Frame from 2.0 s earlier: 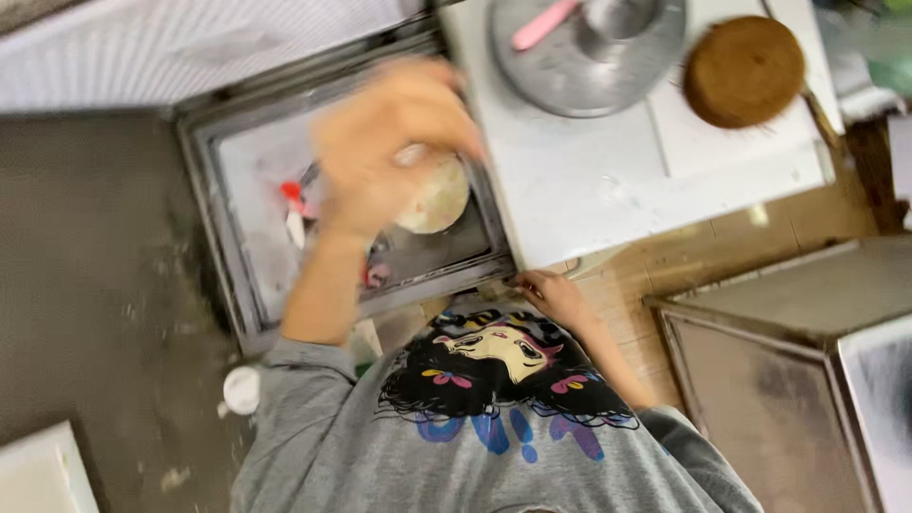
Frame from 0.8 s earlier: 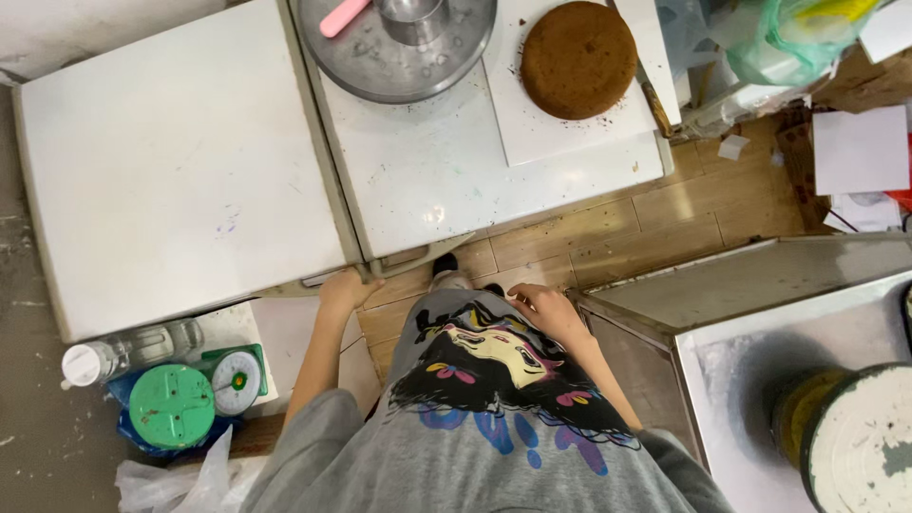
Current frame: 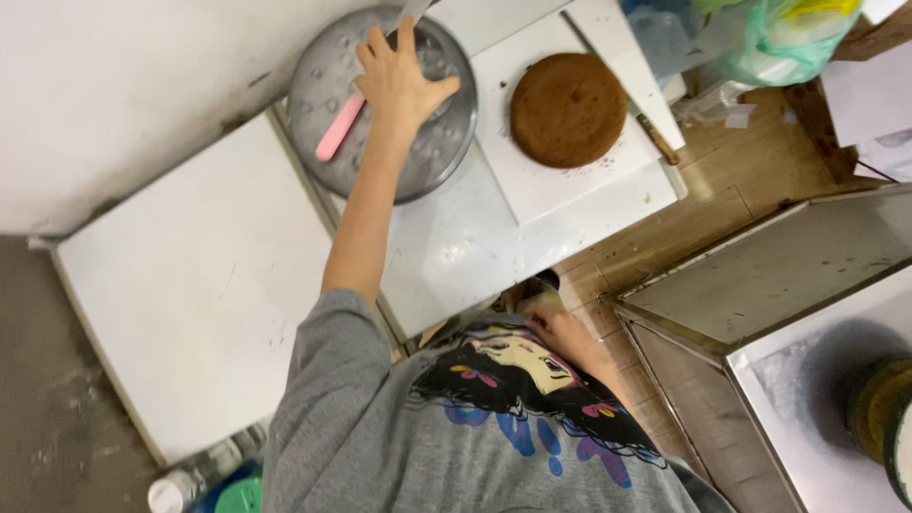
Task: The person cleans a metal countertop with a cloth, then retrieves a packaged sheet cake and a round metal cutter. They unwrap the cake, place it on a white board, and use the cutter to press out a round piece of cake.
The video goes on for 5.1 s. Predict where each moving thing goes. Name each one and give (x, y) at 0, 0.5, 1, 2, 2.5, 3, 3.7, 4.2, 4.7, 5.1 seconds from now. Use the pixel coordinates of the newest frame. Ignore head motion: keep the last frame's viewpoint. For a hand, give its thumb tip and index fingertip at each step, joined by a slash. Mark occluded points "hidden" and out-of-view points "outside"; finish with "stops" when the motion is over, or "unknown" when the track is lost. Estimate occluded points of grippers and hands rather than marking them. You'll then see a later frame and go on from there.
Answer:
round metal ring cutter: (413, 60) outside (579, 13) (579, 13) (579, 13) (579, 13) (579, 13) (579, 13) hidden hidden
pink-handled icing spatula: (363, 93) (363, 93) (363, 93) (675, 112) (643, 80) (643, 98) stops
round gray metal turntable: (382, 104) (382, 104) (382, 104) (382, 104) (382, 104) (382, 104) (389, 102) (399, 102) (412, 188) (396, 171)
left hand: (458, 84)/(413, 13) (614, 10)/outside (432, 83)/(406, 44) (519, 159)/(482, 115) (484, 164)/(441, 113) (482, 178)/(442, 135) (411, 334)/(393, 302) (421, 349)/(404, 316) (443, 312)/(403, 266) (516, 330)/(507, 308)
right hand: (529, 322)/(527, 312) (594, 276)/(593, 268) (591, 248)/(587, 240) (681, 147)/(691, 132) (643, 105)/(654, 78) (641, 121)/(656, 86) (426, 189)/(424, 185) (413, 194)/(412, 186) (459, 290)/(455, 273) (614, 361)/(600, 360)

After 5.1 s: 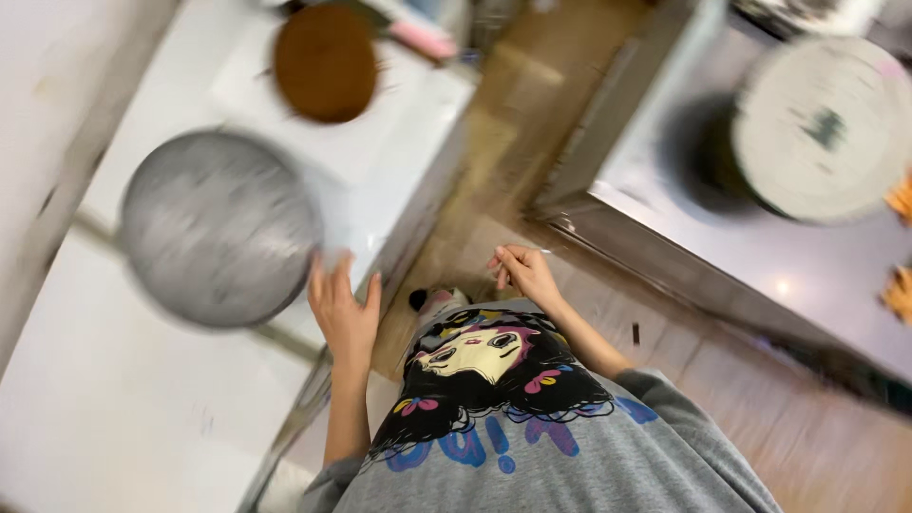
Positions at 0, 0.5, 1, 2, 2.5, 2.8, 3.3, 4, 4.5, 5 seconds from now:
plastic-wrapped sheet cake: hidden hidden hidden outside outside outside outside outside (549, 274) (387, 363)
left hand: (378, 277)/(351, 263) (690, 228)/(684, 222) (824, 200)/(876, 173) outside outside outside (882, 243)/(876, 249) (734, 243)/(730, 207) (515, 388)/(487, 353) (428, 457)/(414, 433)
right hand: (495, 255)/(488, 262) (713, 283)/(690, 279) (873, 306)/(882, 297) outside outside outside outside outside (691, 211)/(692, 221) (398, 259)/(420, 259)

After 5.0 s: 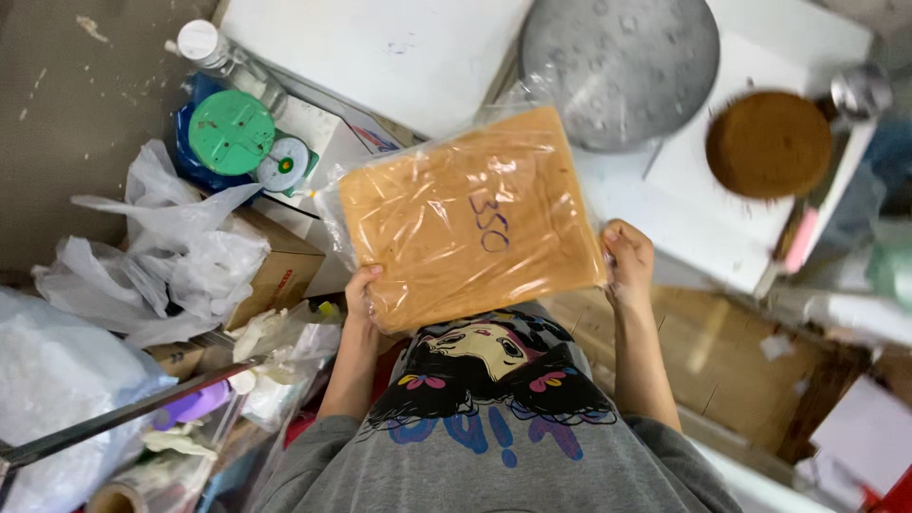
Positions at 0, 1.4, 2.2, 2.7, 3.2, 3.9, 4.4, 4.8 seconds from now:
plastic-wrapped sheet cake: (470, 221) outside outside outside hidden hidden hidden hidden
left hand: (376, 268)/(393, 252) (487, 106)/(507, 114) (613, 133)/(603, 124) (870, 239)/(873, 235) outside outside outside outside
right hand: (611, 230)/(610, 252) (575, 159)/(583, 166) (658, 206)/(656, 194) (844, 349)/(836, 337) outside outside outside outside

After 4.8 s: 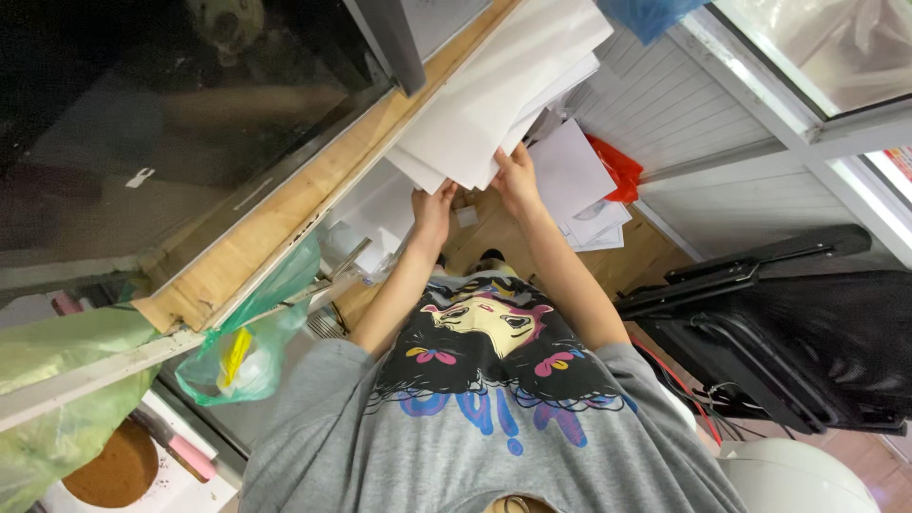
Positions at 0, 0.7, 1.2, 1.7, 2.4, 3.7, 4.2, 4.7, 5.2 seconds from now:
square white cake board: (492, 107) (525, 133) (529, 123) (549, 166) (503, 362) outside outside outside outside
left hand: (448, 173)/(443, 164) (458, 160)/(466, 145) (472, 126)/(483, 137) (508, 301)/(516, 302) (409, 347)/(397, 279) outside outside outside outside
right hand: (499, 145)/(499, 130) (503, 190)/(506, 178) (533, 171)/(523, 172) (586, 258)/(572, 234) (480, 449)/(487, 415) outside outside outside outside

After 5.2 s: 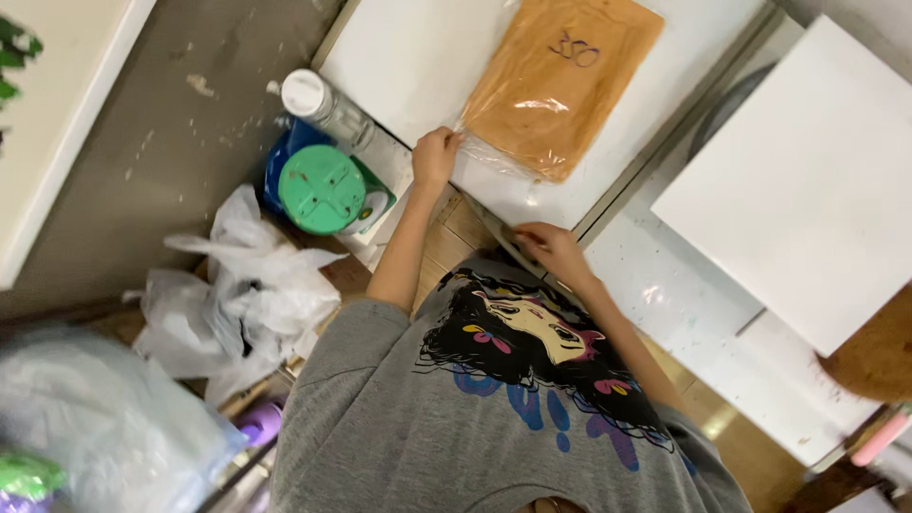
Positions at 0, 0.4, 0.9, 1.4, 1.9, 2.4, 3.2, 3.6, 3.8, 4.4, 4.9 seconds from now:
plastic-wrapped sheet cake: (563, 78) (566, 71) (564, 76) (558, 71) (559, 78) (561, 79) (553, 95) stops
small yellow rubber band: hidden hidden hidden hidden hidden hidden hidden hidden hidden (440, 369) outside
left hand: (462, 132)/(454, 139) (461, 137)/(455, 142) (444, 163)/(439, 164) (467, 202)/(474, 205) (542, 197)/(540, 208) (537, 189)/(539, 202) (510, 210)/(529, 210) (540, 283)/(532, 270) (496, 305)/(486, 294) (439, 376)/(423, 371) (414, 512)/(405, 512)
right hand: (524, 238)/(518, 228) (471, 146)/(443, 155) (476, 124)/(454, 123) (537, 188)/(523, 183) (546, 212)/(530, 216) (537, 209)/(525, 221) (572, 221)/(567, 201) (559, 256)/(534, 242) (582, 262)/(562, 251) (452, 375)/(445, 362) (435, 511)/(437, 507)

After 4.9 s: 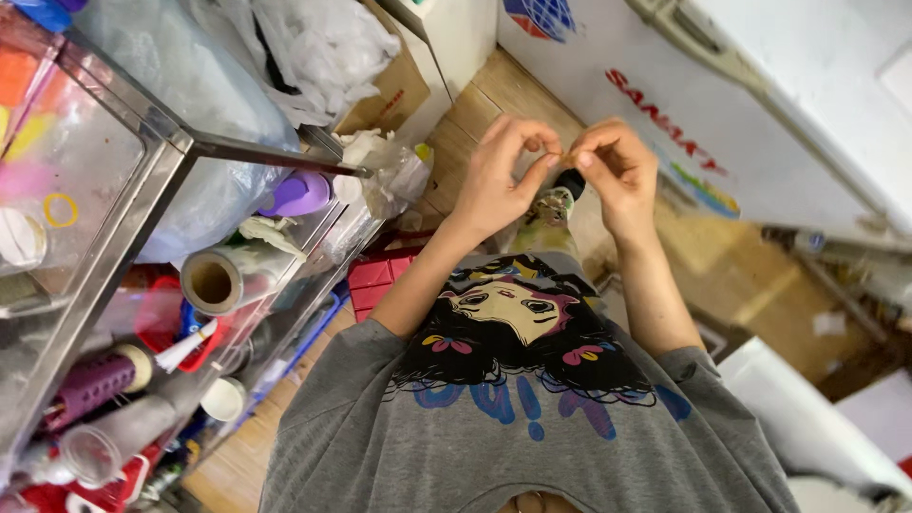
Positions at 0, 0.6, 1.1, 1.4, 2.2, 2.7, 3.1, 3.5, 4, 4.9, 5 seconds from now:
small yellow rubber band: (561, 155) (603, 223) hidden hidden hidden (623, 110) (691, 18) hidden hidden hidden hidden
left hand: (549, 155)/(545, 137) (587, 215)/(588, 212) (566, 144)/(570, 146) (538, 160)/(536, 159) (545, 155)/(542, 151) (613, 120)/(622, 105) (669, 50)/(683, 9) (492, 141)/(488, 133) (33, 191)/(0, 183) (468, 140)/(451, 139) (482, 94)/(466, 91)
right hand: (576, 153)/(577, 151) (630, 223)/(628, 228) (587, 148)/(594, 146) (576, 162)/(578, 153) (571, 165)/(571, 157) (628, 112)/(630, 97) (731, 46)/(731, 19) (602, 167)/(591, 153) (445, 253)/(429, 244) outside outside

